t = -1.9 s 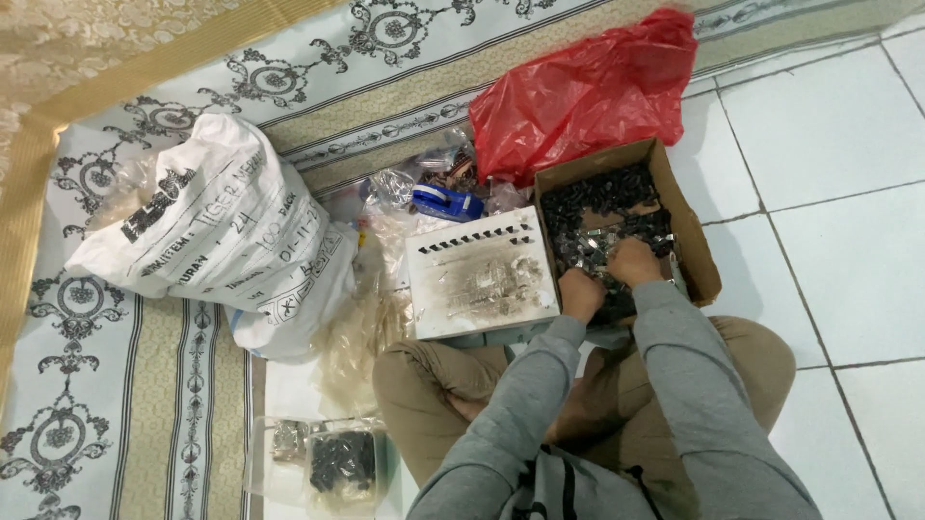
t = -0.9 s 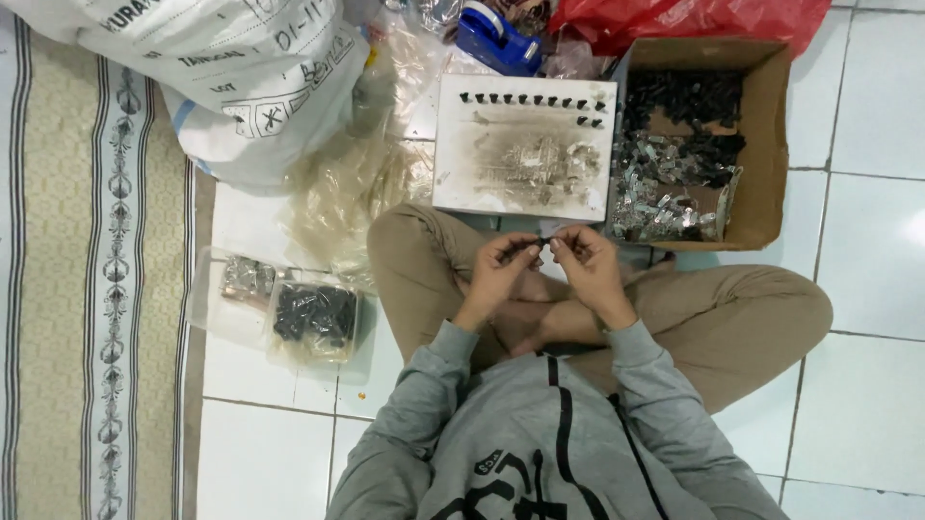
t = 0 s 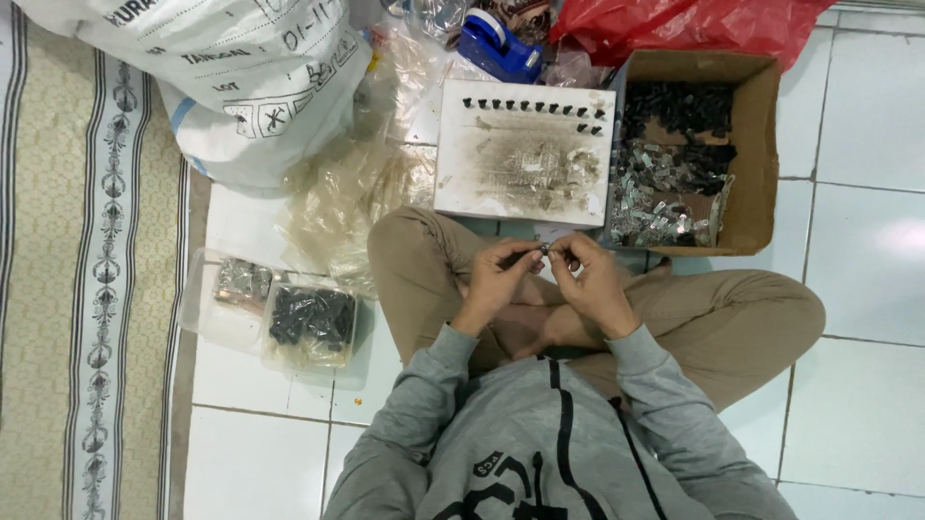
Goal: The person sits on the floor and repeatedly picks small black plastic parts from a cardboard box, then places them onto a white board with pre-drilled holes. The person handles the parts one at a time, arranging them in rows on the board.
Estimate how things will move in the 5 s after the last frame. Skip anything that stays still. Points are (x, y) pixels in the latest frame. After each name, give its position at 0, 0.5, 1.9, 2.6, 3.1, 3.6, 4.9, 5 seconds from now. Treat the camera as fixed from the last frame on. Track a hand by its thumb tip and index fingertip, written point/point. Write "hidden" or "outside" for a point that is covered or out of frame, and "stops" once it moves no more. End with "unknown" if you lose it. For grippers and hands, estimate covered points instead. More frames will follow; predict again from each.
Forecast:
small black plastic part: (542, 248) (546, 250) (567, 126) (571, 129) (562, 122) stops
left hand: (538, 253)/(542, 244) (543, 261)/(548, 251) (570, 162)/(554, 130) (571, 161)/(554, 131) (585, 185)/(578, 195) (658, 234)/(653, 231) (660, 209)/(651, 203) (665, 203)/(648, 193)
right hand: (550, 253)/(550, 255) (555, 254)/(553, 255) (568, 131)/(571, 126) (567, 136)/(569, 124) (672, 151)/(685, 157) (701, 198)/(701, 186) (676, 180)/(667, 190) (662, 183)/(655, 192)

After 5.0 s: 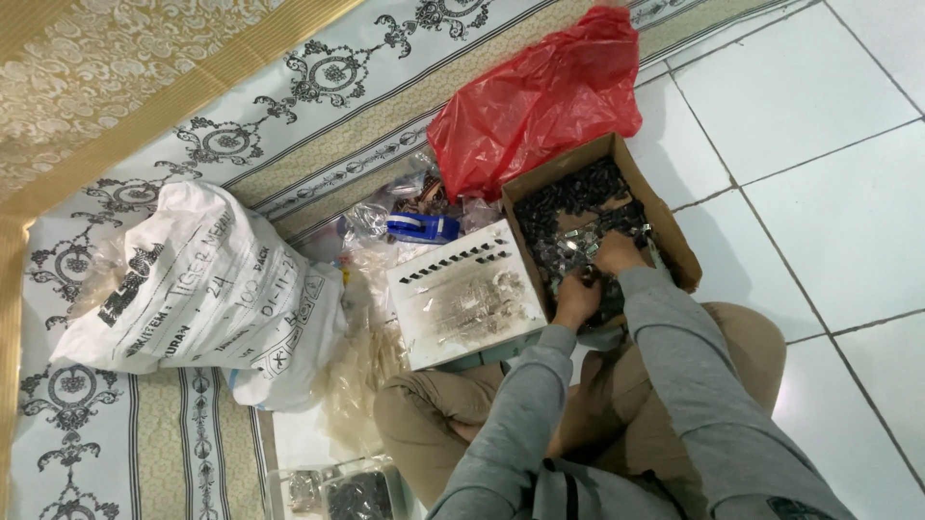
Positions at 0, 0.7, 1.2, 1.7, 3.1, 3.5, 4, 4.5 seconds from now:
small black plastic part: hidden hidden hidden (497, 322) (469, 357) stops
small silver metal clip: hidden hidden hidden (542, 265) (472, 356) stops
left hand: (599, 278)/(589, 273) (584, 278)/(586, 276) (584, 271)/(585, 273) (494, 324)/(499, 317) (474, 360)/(468, 352) (468, 361)/(465, 352) (469, 362)/(467, 353) (474, 360)/(472, 349)
right hand: (603, 255)/(604, 264) (589, 272)/(597, 283) (601, 253)/(607, 262) (542, 271)/(545, 279) (476, 359)/(473, 357) (485, 349)/(483, 349) (483, 359)/(483, 354) (478, 353)/(478, 353)

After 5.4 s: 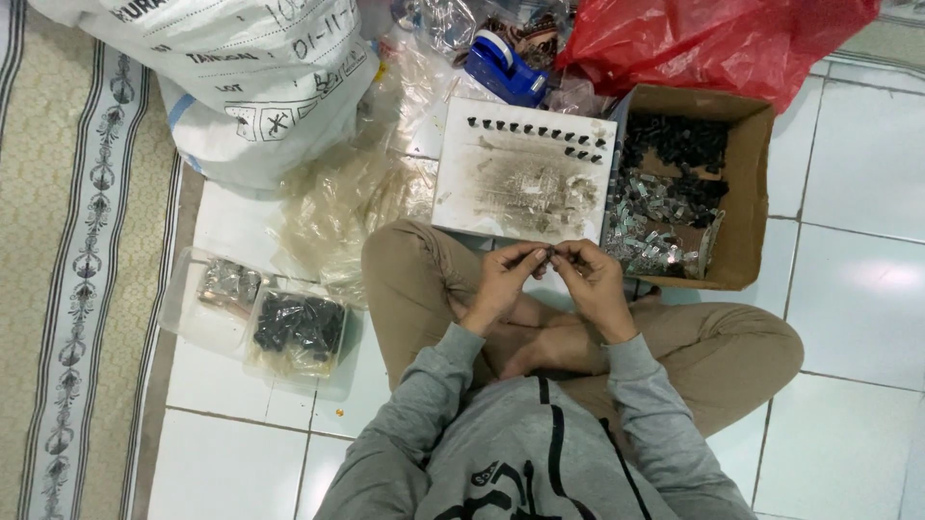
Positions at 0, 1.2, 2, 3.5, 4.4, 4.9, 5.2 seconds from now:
small black plastic part: (549, 251) (558, 250) (560, 251) (559, 148) stops
left hand: (542, 252)/(547, 244) (554, 248)/(555, 238) (555, 249)/(562, 243) (559, 183)/(545, 154) (557, 186)/(542, 155) (639, 223)/(637, 223) (689, 250)/(686, 240)
right hand: (555, 258)/(555, 249) (571, 247)/(565, 249) (568, 253)/(562, 250) (563, 150)/(565, 146) (560, 159)/(562, 143) (721, 218)/(729, 219) (712, 232)/(709, 237)

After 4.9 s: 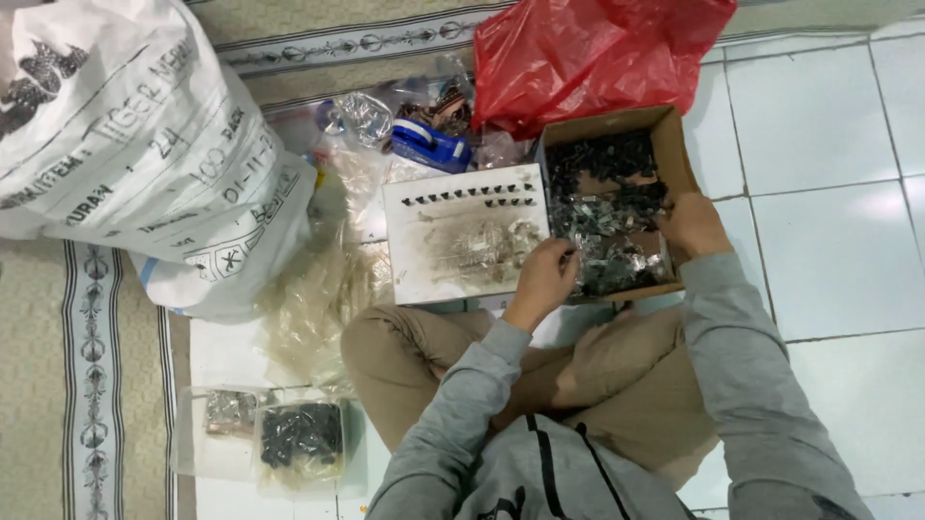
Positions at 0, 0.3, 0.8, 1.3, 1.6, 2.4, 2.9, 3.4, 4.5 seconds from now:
small black plastic part: hidden hidden hidden hidden hidden hidden (548, 263) (502, 295) (495, 299)
small silver metal clip: hidden hidden hidden hidden hidden hidden (592, 214) (508, 295) (497, 302)
left hand: (574, 254)/(575, 253) (634, 263)/(632, 252) (631, 263)/(630, 253) (628, 237)/(616, 221) (612, 242)/(606, 233) (595, 250)/(592, 254) (540, 264)/(549, 265) (494, 300)/(498, 291) (491, 301)/(494, 290)
right hand: (663, 219)/(672, 217) (663, 232)/(661, 237) (645, 217)/(643, 220) (610, 218)/(611, 224) (607, 234)/(612, 240) (614, 228)/(614, 237) (596, 227)/(592, 230) (515, 295)/(511, 296) (492, 311)/(491, 299)

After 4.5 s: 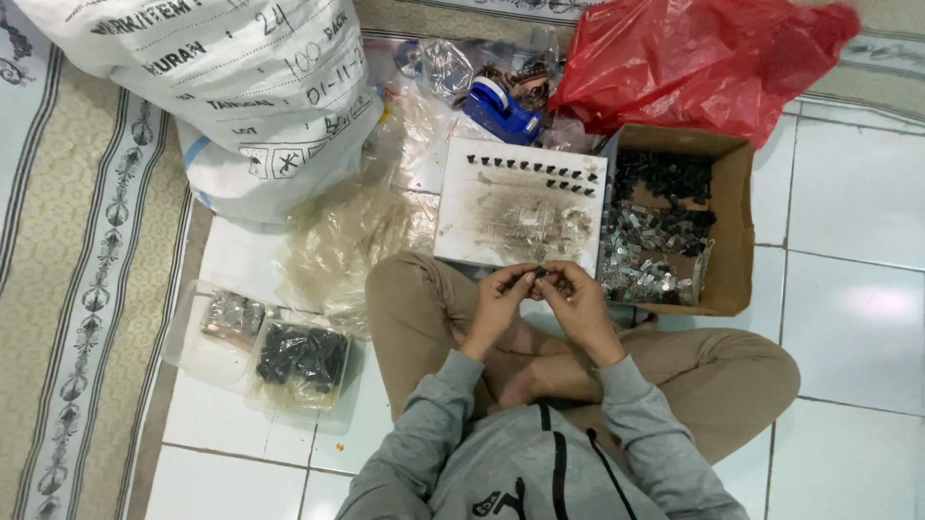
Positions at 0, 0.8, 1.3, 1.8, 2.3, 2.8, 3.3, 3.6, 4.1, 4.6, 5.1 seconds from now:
small black plastic part: (539, 272) (538, 179) (537, 179) (541, 186) (554, 179) stops
left hand: (534, 273)/(538, 264) (541, 218)/(527, 186) (541, 217)/(529, 187) (541, 221)/(536, 210) (640, 258)/(638, 256) (684, 262)/(683, 253) (679, 249)/(677, 251) (685, 241)/(683, 236) (664, 241)/(664, 236) (653, 251)/(651, 250) (662, 248)/(660, 247)
right hand: (537, 281)/(538, 269) (543, 188)/(549, 182) (542, 192)/(543, 184) (545, 194)/(550, 185) (719, 248)/(723, 254) (699, 254)/(693, 261) (691, 245)/(684, 252) (690, 245)/(683, 253) (676, 237)/(672, 237) (663, 252)/(663, 260) (667, 247)/(663, 247)

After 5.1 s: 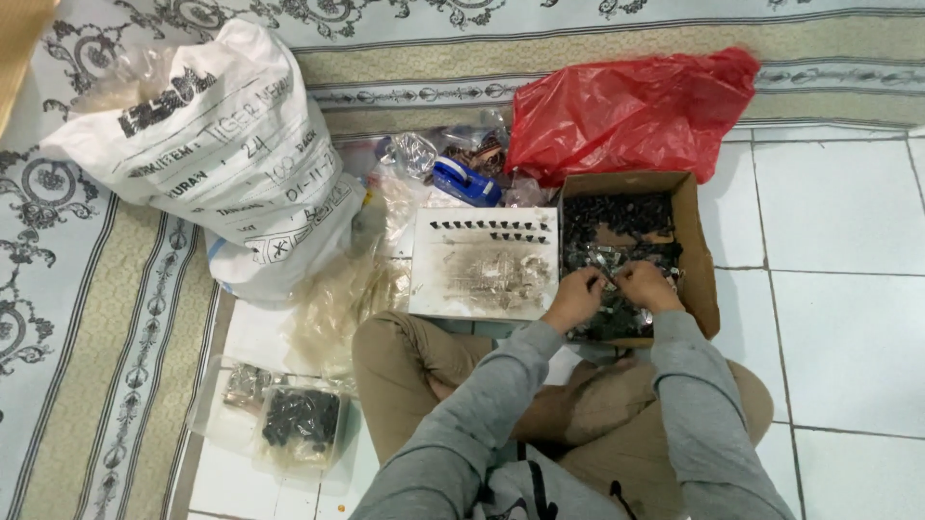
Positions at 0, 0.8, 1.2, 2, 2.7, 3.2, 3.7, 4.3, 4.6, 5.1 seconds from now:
small black plastic part: (594, 280) (488, 310) (494, 312) (503, 311) (490, 243) (488, 225) stops
small silver metal clip: (614, 277) (495, 308) (498, 311) (506, 312) hidden hidden hidden hidden hidden hidden
left hand: (602, 279)/(605, 278) (479, 315)/(484, 309) (487, 315)/(490, 308) (497, 309)/(499, 304) (480, 277)/(471, 256) (486, 255)/(477, 230) (485, 257)/(475, 232) (546, 288)/(542, 292) (599, 299)/(597, 289) (622, 281)/(621, 267)
right hand: (617, 277)/(620, 278) (500, 308)/(497, 307) (503, 311)/(498, 312) (509, 310)/(506, 312) (492, 244)/(493, 240) (492, 229)/(493, 226) (490, 235)/(489, 226) (617, 266)/(610, 230) (652, 299)/(662, 288) (655, 284)/(652, 280)

